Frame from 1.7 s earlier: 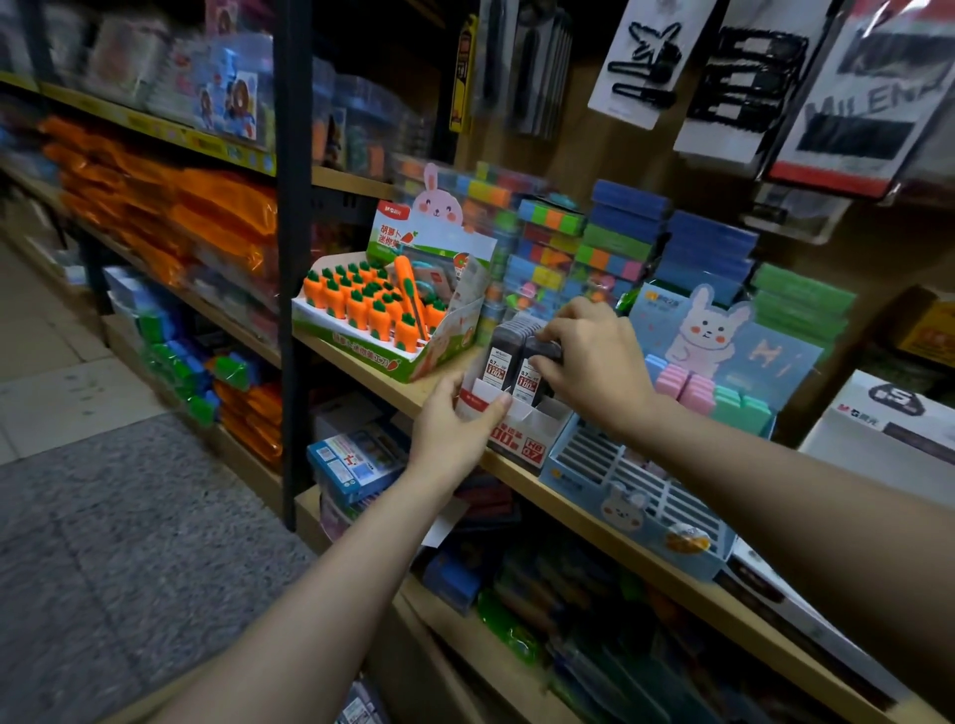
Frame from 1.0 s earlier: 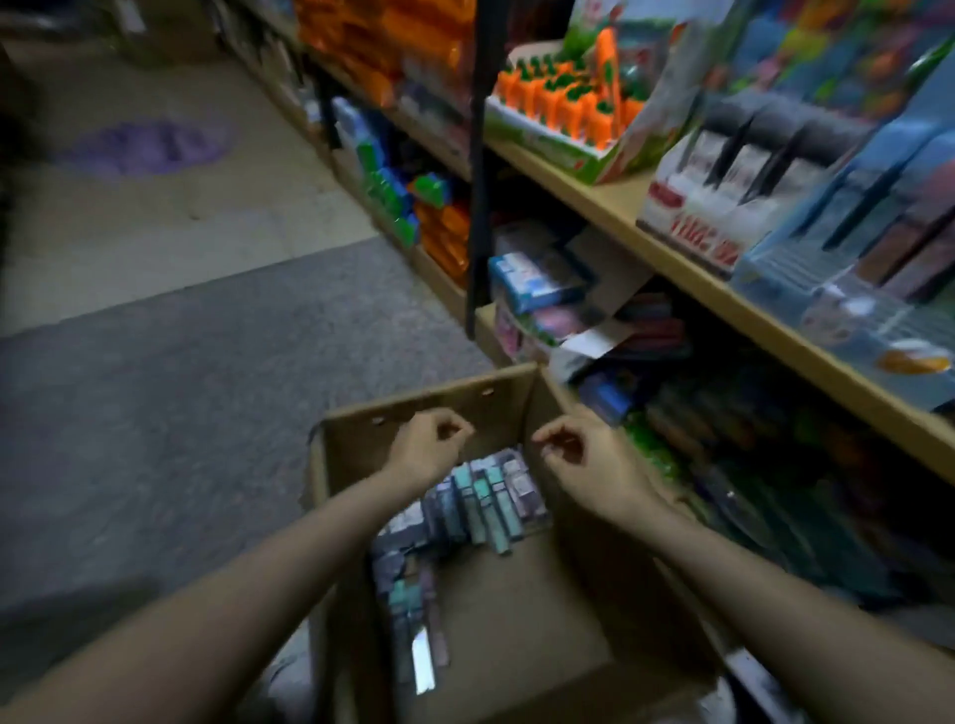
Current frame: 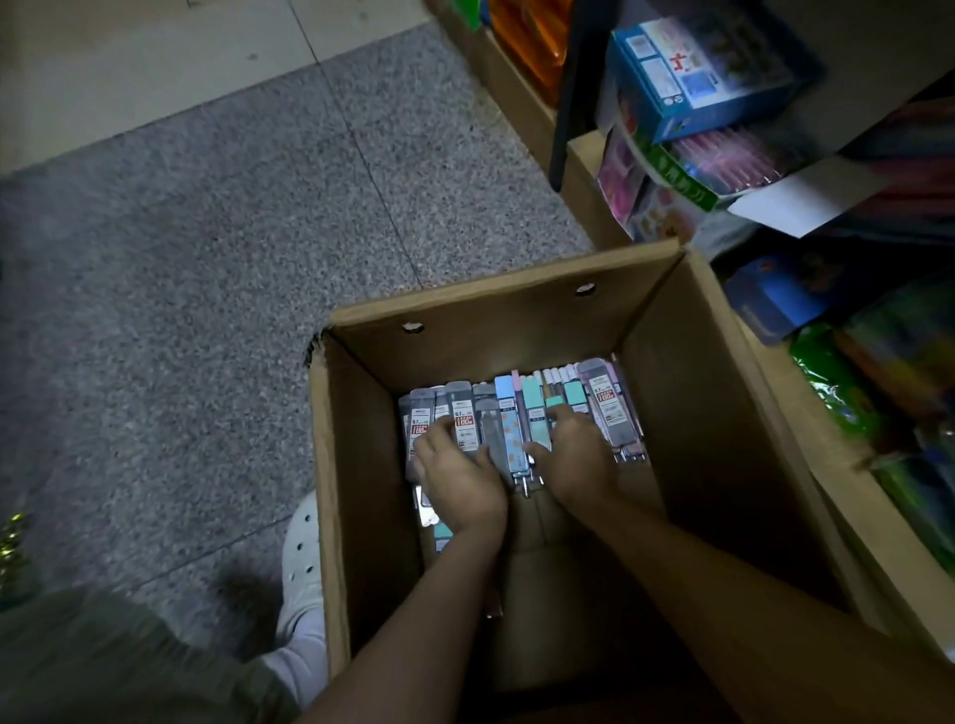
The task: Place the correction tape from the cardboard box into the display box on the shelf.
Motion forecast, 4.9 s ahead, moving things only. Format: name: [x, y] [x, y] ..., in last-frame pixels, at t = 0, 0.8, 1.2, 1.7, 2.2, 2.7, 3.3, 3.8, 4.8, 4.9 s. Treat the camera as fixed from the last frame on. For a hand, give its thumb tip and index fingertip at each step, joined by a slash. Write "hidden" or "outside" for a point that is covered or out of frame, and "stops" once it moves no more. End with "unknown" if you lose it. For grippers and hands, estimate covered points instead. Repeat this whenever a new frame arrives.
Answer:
grey case with white label: [464, 422] [643, 353] hidden hidden hidden hidden hidden hidden hidden hidden
slim mint-green case: [558, 421] [702, 371] hidden hidden hidden hidden hidden hidden hidden hidden
left hand: [477, 446]/[448, 420] [638, 372]/[630, 319] unknown
right hand: [527, 440]/[550, 412] [680, 400]/[717, 259] unknown

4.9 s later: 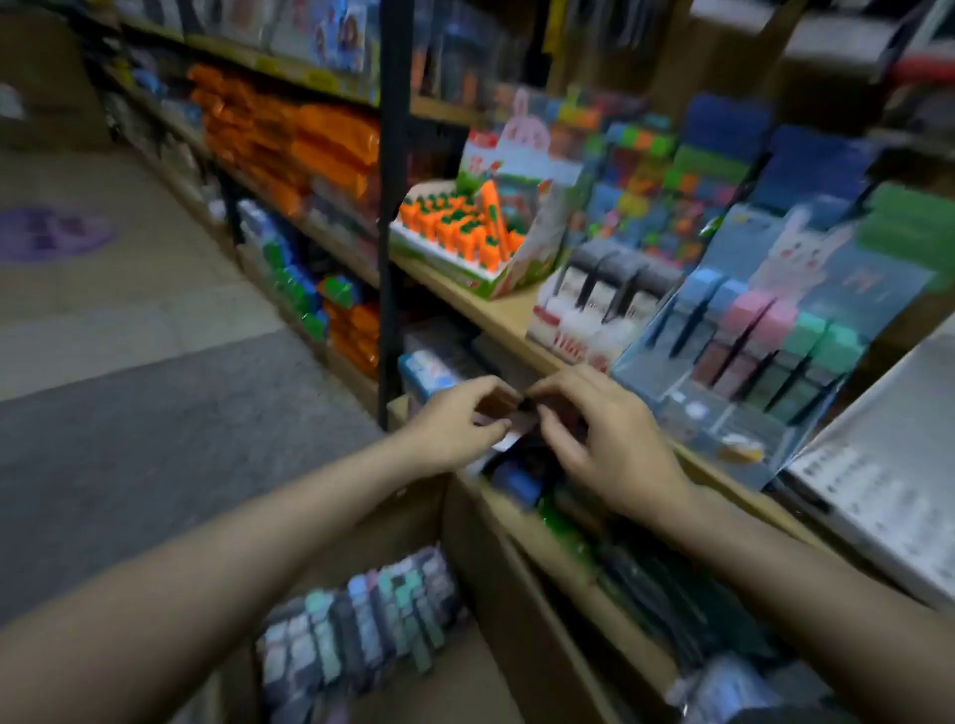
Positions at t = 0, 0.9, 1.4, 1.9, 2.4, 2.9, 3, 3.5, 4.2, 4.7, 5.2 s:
grey case with white label: hidden [347, 629] [360, 629] [454, 498] [622, 424] [639, 367] [639, 363] [639, 357] [630, 364] [647, 338] [655, 271]
slim mint-green case: hidden [421, 609] [430, 624] [500, 483] [746, 439] [889, 355] [851, 357] [809, 382] [806, 382] [798, 390] [791, 397]
left hand: [506, 425]/[515, 406] [358, 648]/[339, 637] [350, 651]/[348, 644] [456, 497]/[466, 490] [627, 386]/[663, 408] [673, 353]/[664, 350] [674, 351]/[662, 341] [659, 349]/[655, 334] [646, 353]/[647, 336] [651, 348]/[666, 338] [583, 314]/[525, 277]
right hand: [543, 412]/[533, 399] [419, 649]/[435, 626] [428, 677]/[434, 655] [484, 541]/[493, 507] [734, 435]/[721, 426] [864, 353]/[911, 338] [835, 351]/[866, 336] [785, 355]/[805, 346] [790, 351]/[806, 334] [660, 315]/[667, 283] [675, 231]/[687, 225]

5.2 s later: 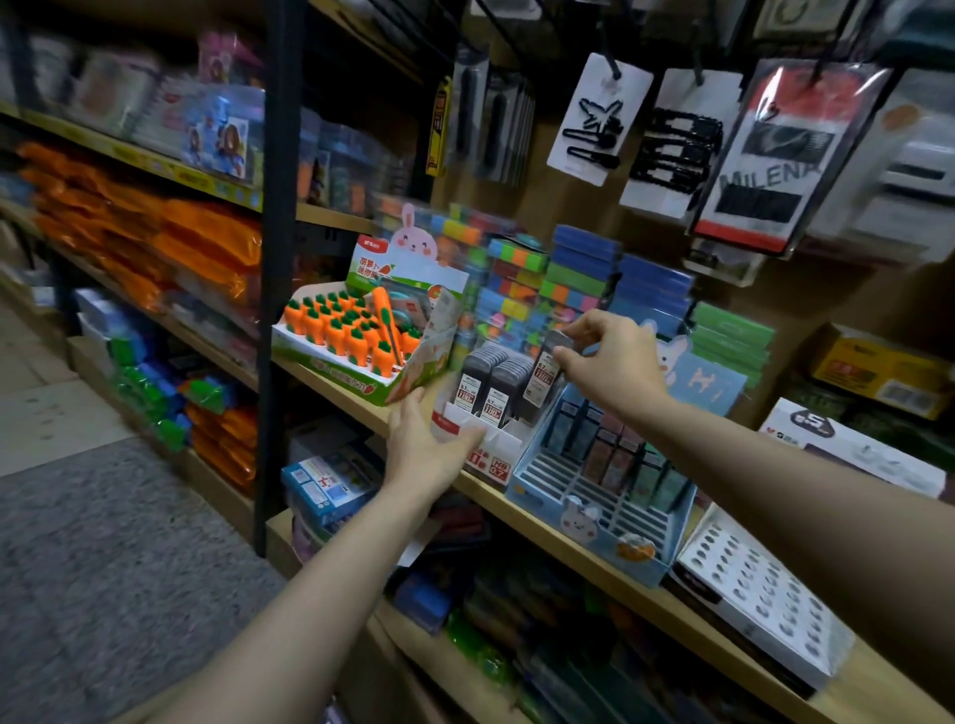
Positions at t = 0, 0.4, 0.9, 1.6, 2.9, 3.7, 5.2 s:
grey case with white label: [543, 378] [529, 408] stops
slim mint-green case: [671, 488] [671, 488] [671, 488] [682, 472] stops
left hand: [482, 420]/[422, 383] [502, 418]/[443, 392] [506, 416]/[451, 373] [580, 545]/[599, 484] [575, 548]/[593, 485] [575, 550]/[601, 488] outside
right hand: [556, 342]/[565, 336] [535, 373]/[545, 372] [592, 366]/[587, 347] [672, 479]/[665, 419] [654, 431]/[665, 418] [693, 458]/[696, 413] outside

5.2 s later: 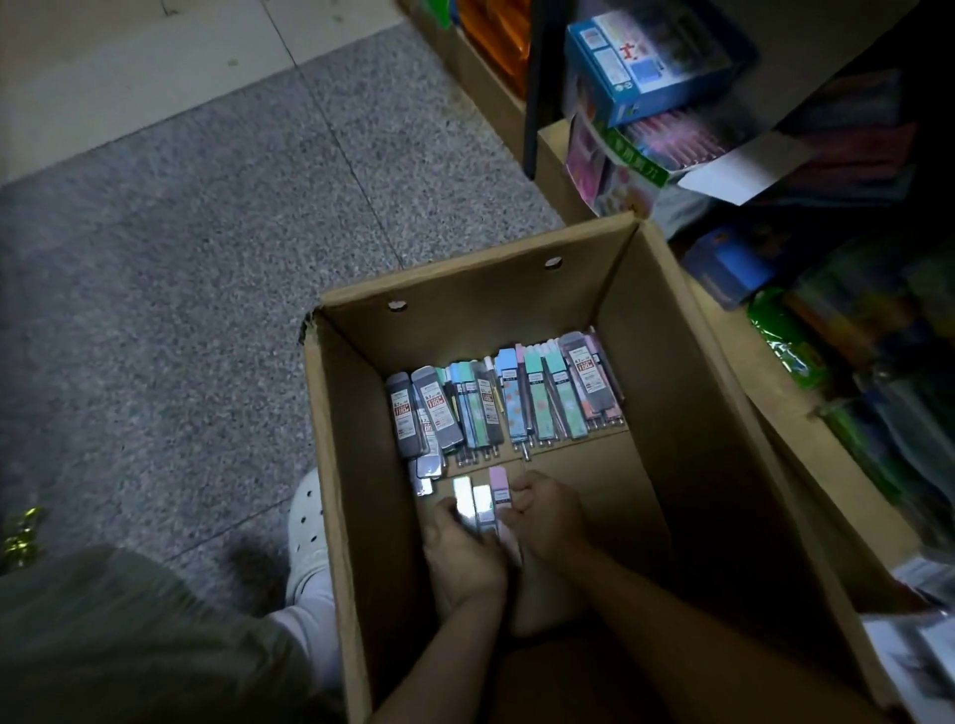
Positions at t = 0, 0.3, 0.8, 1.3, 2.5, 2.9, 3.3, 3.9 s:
slim mint-green case: [466, 511] [508, 508] [522, 443] [477, 424] [518, 321] [817, 84] outside outside
slim pink case: [504, 511] [543, 496] [583, 455] [513, 439] [563, 350] [826, 199] outside outside
grey case with white label: [586, 373] [586, 373] [586, 373] [581, 371] [624, 328] outside hidden outside
left hand: [489, 532]/[459, 504] [514, 523]/[499, 505] [533, 433]/[538, 432] [497, 415]/[503, 415] [555, 319]/[556, 322] [882, 125]/[863, 152] outside unknown
right hand: [503, 512]/[513, 498] [549, 502]/[547, 498] [575, 449]/[582, 427] [561, 401]/[575, 359] [608, 350]/[618, 303] outside unknown

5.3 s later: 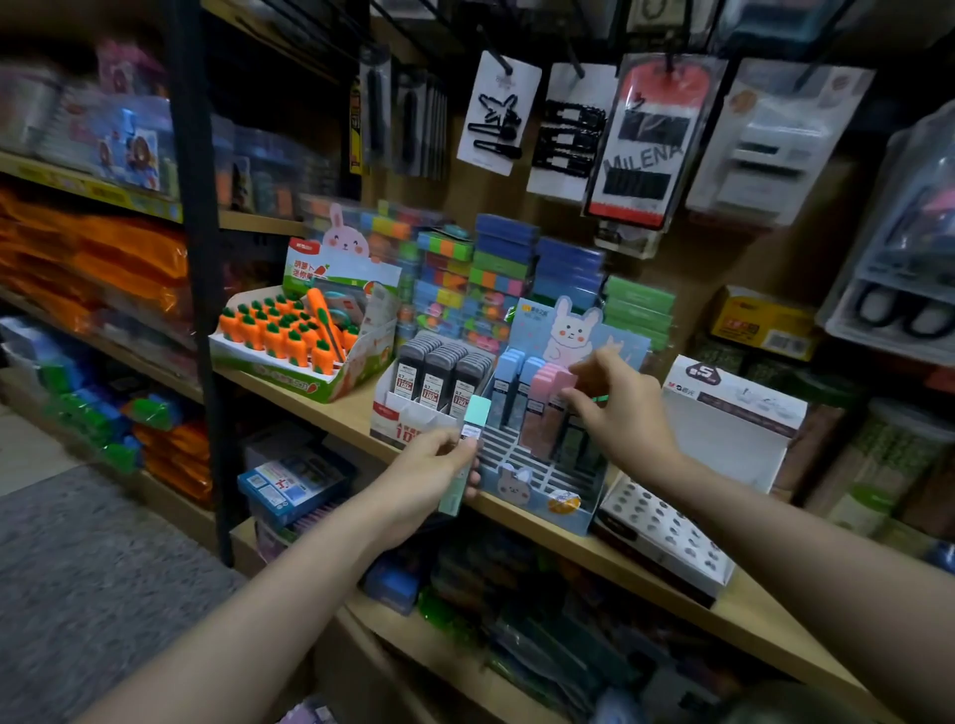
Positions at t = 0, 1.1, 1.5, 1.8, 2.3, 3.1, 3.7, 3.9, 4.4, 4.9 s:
slim mint-green case: [466, 452] [479, 440] [543, 444] [617, 420] [598, 430] [597, 440] stops
slim pink case: [555, 413] [533, 414] stops
left hand: [475, 437]/[485, 449] [485, 426]/[495, 421] [535, 451]/[545, 441] [532, 499]/[528, 448] [526, 502]/[528, 450] [522, 502]/[531, 442] outside outside outside outside
right hand: [562, 390]/[572, 377] [529, 402]/[533, 365] [564, 416]/[572, 400] [636, 394]/[648, 385] [610, 421]/[611, 412] [586, 432]/[594, 370] outside outside outside outside/[314, 723]

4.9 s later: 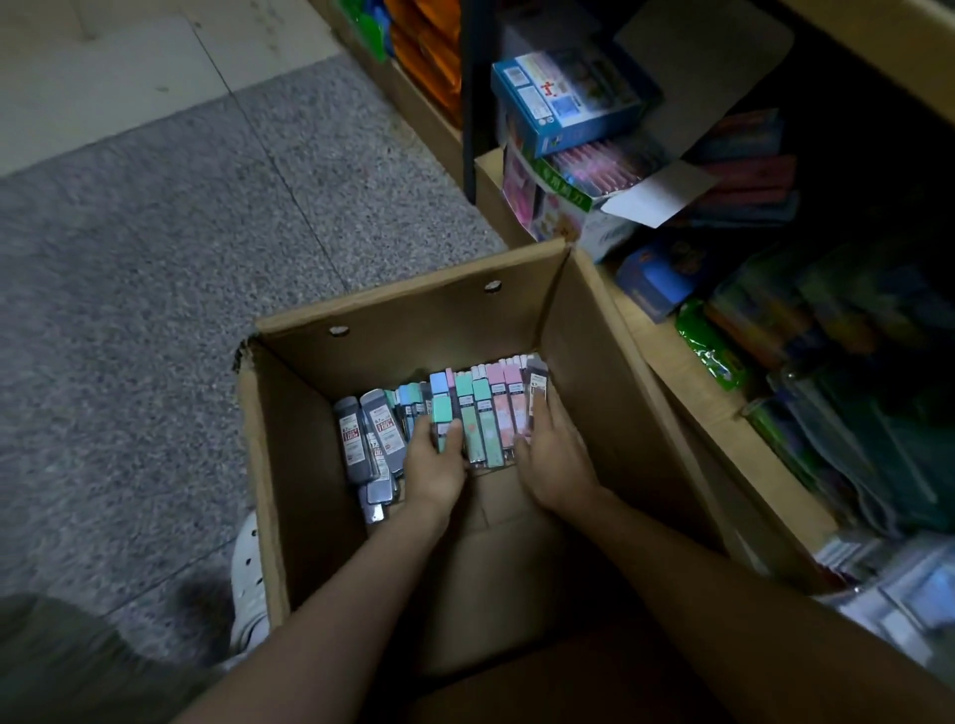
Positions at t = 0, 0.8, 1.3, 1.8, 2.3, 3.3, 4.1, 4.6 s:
slim mint-green case: [443, 427] [431, 416] [482, 359] [850, 40] hidden outside outside hidden
grey case with white label: [537, 393] [520, 415] [508, 403] [785, 231] outside hidden outside outside
left hand: [455, 420]/[458, 418] [436, 411]/[447, 417] [490, 356]/[494, 365] [900, 116]/[849, 92] unknown
right hand: [514, 427]/[534, 380] [508, 437]/[528, 387] [489, 442]/[540, 342] [720, 339]/[915, 69] unknown

